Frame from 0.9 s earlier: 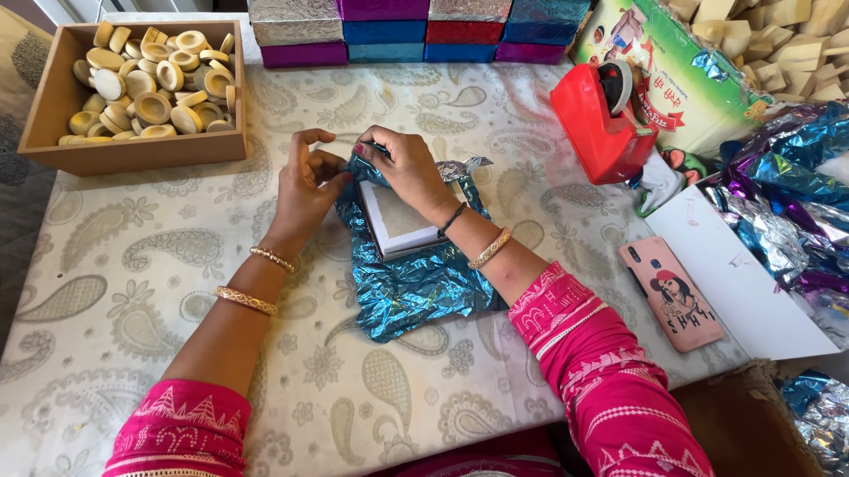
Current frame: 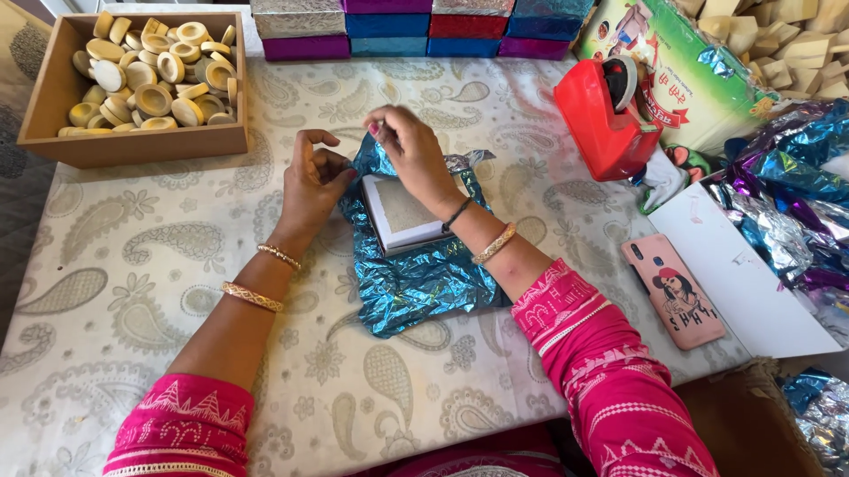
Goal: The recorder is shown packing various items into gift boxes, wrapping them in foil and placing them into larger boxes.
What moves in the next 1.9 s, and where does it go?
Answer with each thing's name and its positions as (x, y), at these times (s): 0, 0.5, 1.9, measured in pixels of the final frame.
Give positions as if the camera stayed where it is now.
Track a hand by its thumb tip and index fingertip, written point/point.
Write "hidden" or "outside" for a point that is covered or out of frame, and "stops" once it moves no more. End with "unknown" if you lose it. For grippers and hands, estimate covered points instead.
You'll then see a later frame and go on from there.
right hand: (369, 126)/(366, 121) (370, 189)/(373, 176) (379, 148)/(384, 153)

